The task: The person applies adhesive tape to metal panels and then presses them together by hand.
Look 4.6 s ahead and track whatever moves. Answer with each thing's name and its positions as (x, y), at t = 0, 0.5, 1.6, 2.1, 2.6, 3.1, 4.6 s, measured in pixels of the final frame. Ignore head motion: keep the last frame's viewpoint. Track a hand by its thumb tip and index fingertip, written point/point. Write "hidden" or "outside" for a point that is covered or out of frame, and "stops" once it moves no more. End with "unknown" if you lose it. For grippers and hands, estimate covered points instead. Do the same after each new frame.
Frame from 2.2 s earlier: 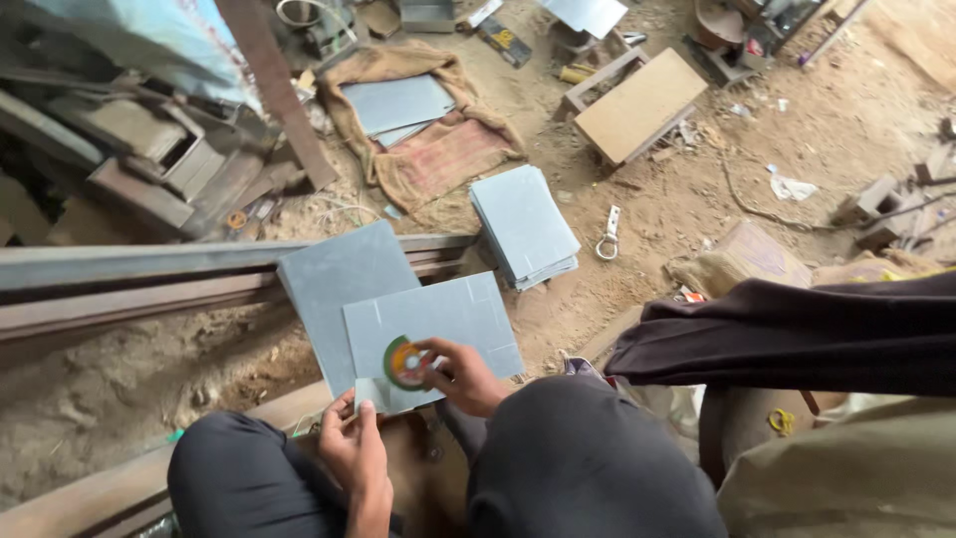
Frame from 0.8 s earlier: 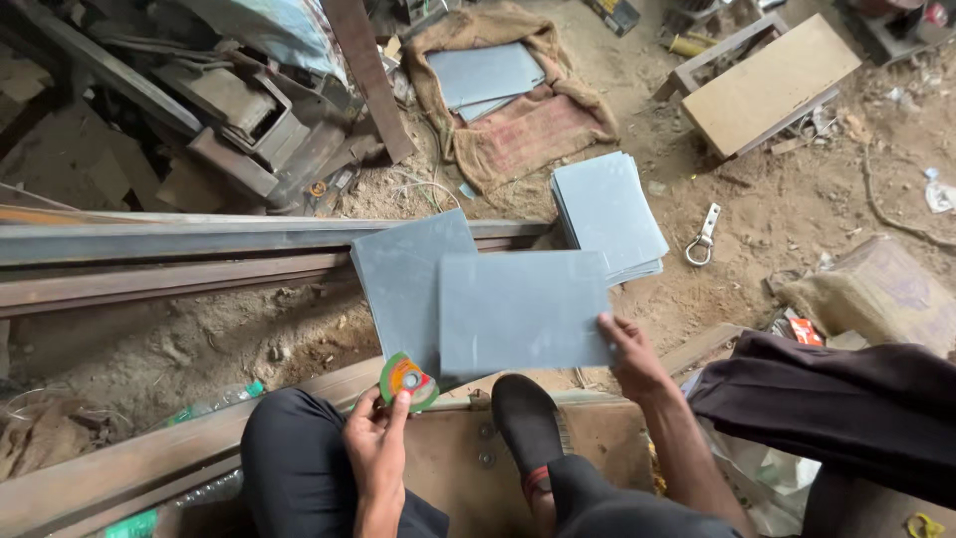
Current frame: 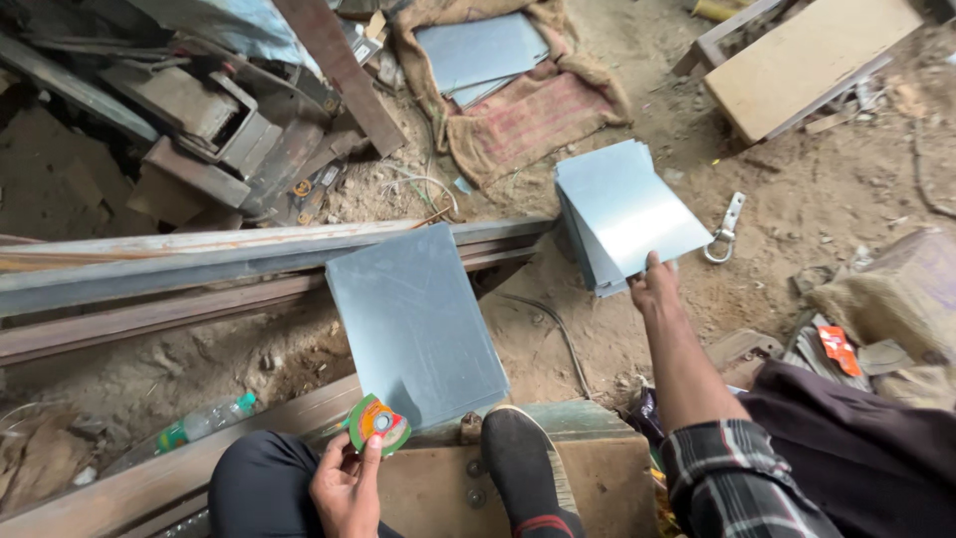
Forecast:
scored grey metal sheet: (633, 209) (594, 202) stops
grey metal sheet: (415, 327) (415, 327) (415, 327) (415, 327) (369, 406) (365, 412) (371, 403)
green and orange disc: (379, 424) (378, 422) (346, 489) (346, 489) (346, 489) (376, 490) (375, 457)
left hand: (376, 441)/(367, 427) (373, 435)/(363, 421) outside (386, 478)/(345, 453) (370, 486)/(337, 468) (365, 497)/(337, 480) (374, 486)/(380, 467)
right hand: (653, 252)/(659, 244) (635, 271)/(664, 282) (432, 323)/(435, 294) (392, 454)/(396, 394) (398, 476)/(391, 419) (393, 495)/(386, 457) (393, 502)/(362, 469)

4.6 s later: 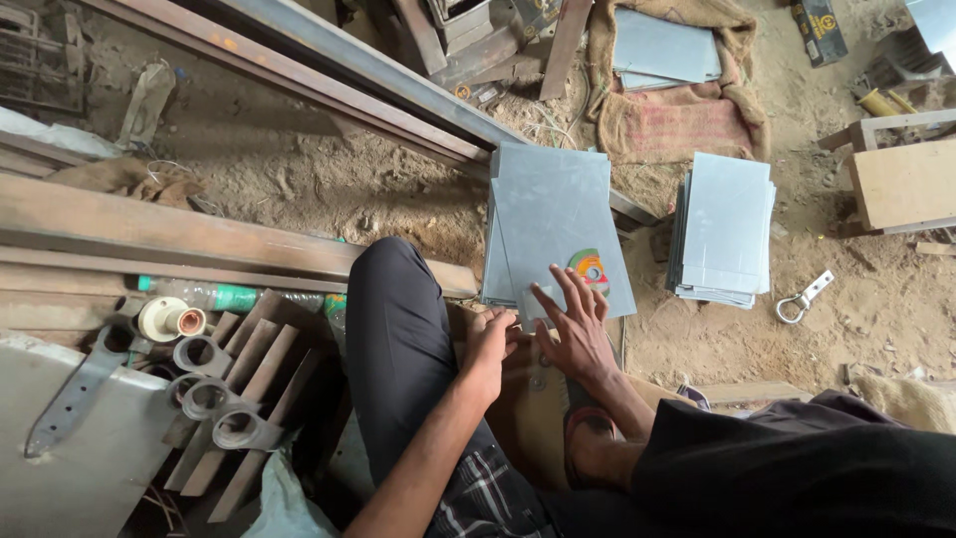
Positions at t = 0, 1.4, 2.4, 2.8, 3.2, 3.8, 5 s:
right hand: (536, 327)/(531, 289) (534, 333)/(535, 293) (531, 332)/(531, 294) (527, 335)/(531, 292) (525, 334)/(533, 288) (526, 334)/(531, 293) (607, 314)/(651, 272)

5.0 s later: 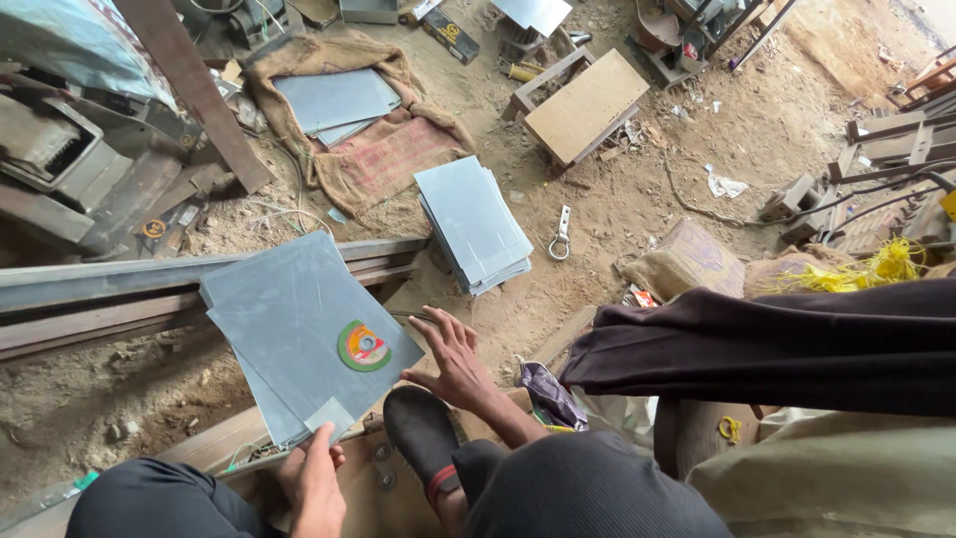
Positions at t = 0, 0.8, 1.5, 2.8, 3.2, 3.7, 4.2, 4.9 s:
green and orange disc: (363, 345) (365, 341) (369, 387) (350, 381) (344, 369) (345, 366) (353, 371) (363, 371)
small square metal piece: (330, 420) (352, 414) (346, 410) (336, 421) (333, 422) (334, 422) (339, 424) (345, 410)
left hand: (326, 427)/(326, 433) (354, 422)/(356, 426) (346, 414)/(354, 426) (339, 420)/(345, 429) (337, 422)/(344, 432) (313, 448)/(324, 432) (336, 428)/(334, 432) (349, 414)/(350, 429)
right hand: (402, 379)/(413, 319) (360, 372)/(359, 329) (353, 403)/(357, 397) (349, 441)/(310, 410) (346, 437)/(313, 415) (345, 440)/(316, 414) (355, 438)/(324, 419) (359, 424)/(338, 386)

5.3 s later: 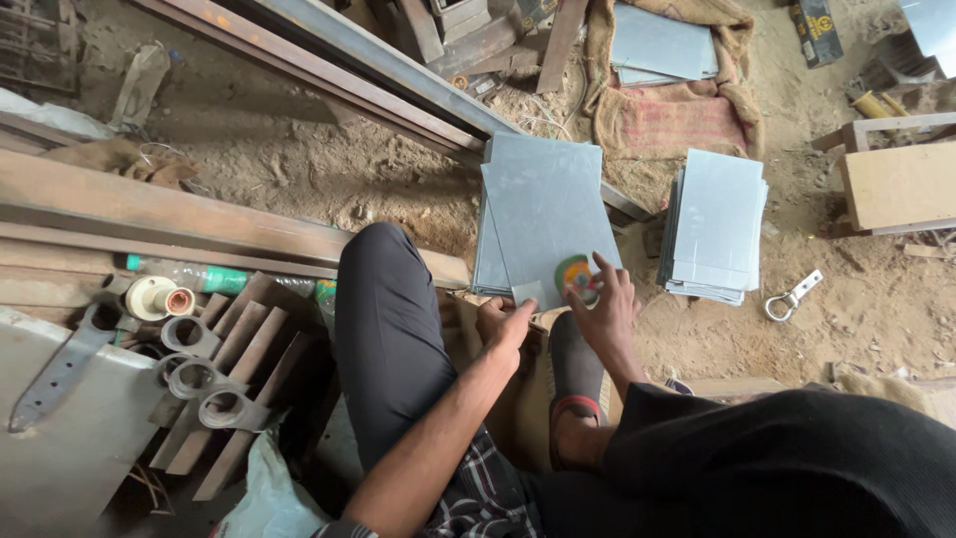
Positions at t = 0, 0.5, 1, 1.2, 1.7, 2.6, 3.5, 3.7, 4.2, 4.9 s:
green and orange disc: (577, 278) (561, 288) (558, 287) (551, 262) (550, 260) (560, 283) (554, 261) (564, 287) (559, 274) (557, 283)
right hand: (570, 294)/(599, 256) (554, 290)/(566, 295) (552, 290)/(561, 293) (546, 268)/(557, 272) (543, 262)/(549, 262) (550, 284)/(563, 293) (548, 266)/(558, 268) (556, 289)/(565, 292) (551, 279)/(556, 276) (547, 286)/(550, 287)

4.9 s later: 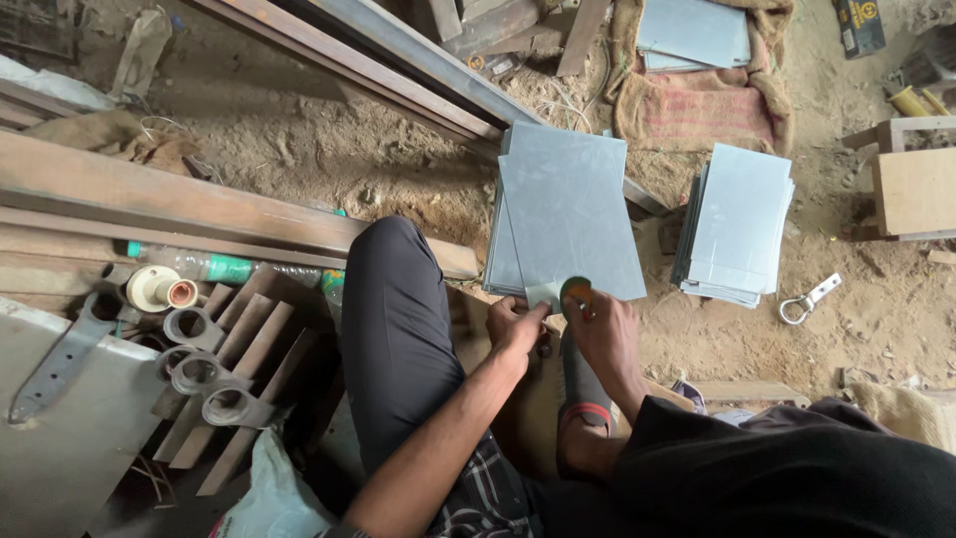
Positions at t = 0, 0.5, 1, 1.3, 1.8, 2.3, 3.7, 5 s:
green and orange disc: (577, 294) (579, 301) (578, 300) (569, 269) (573, 275) (572, 278) (581, 258) (658, 278)
right hand: (567, 297)/(569, 297) (570, 307)/(576, 305) (572, 304)/(576, 302) (565, 278)/(572, 281) (568, 280)/(577, 291) (565, 285)/(573, 290) (580, 256)/(566, 266) (651, 275)/(648, 280)

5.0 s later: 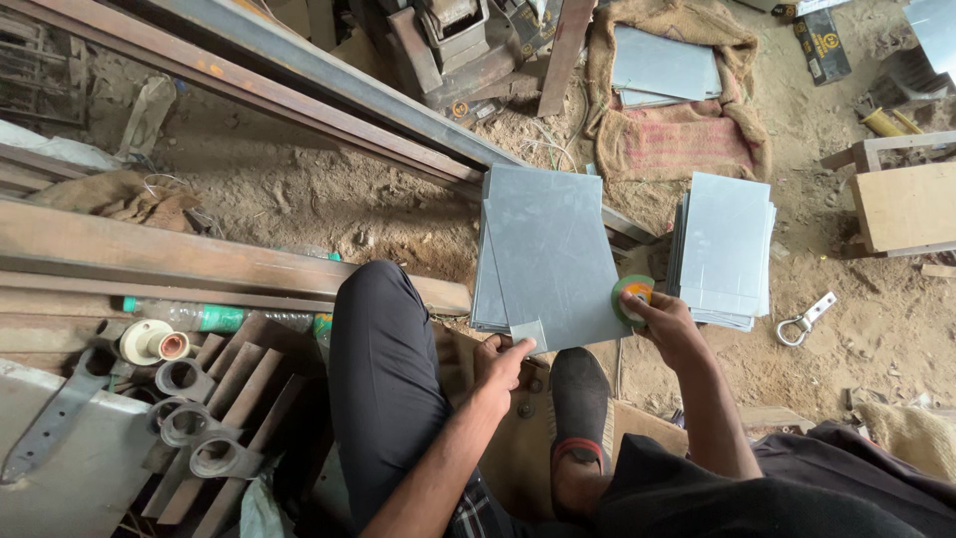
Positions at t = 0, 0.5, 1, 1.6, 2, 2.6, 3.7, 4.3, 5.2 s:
grey metal sheet: (554, 265) (589, 300) (583, 294) (577, 290) (577, 286) (576, 278) (585, 288) (587, 289) (586, 296)
green and orange disc: (635, 300) (643, 367) (620, 366) (591, 303) stops
small square metal piece: (527, 338) (533, 348) (516, 323) (511, 315) (514, 313) (512, 310) (519, 313) (521, 315) (523, 326)
left hand: (532, 342)/(520, 349) (531, 349)/(523, 351) (496, 323)/(491, 325) (491, 333)/(495, 321) (496, 335)/(500, 319) (490, 340)/(492, 318) (497, 332)/(497, 318) (499, 331)/(501, 320) (502, 336)/(502, 338)
right hand: (626, 299)/(626, 303) (641, 361)/(629, 363) (621, 366)/(615, 367) (581, 311)/(598, 272) (527, 326)/(529, 296) (521, 328)/(523, 301) (521, 339)/(532, 305) (524, 341)/(537, 307) (523, 351)/(533, 315)

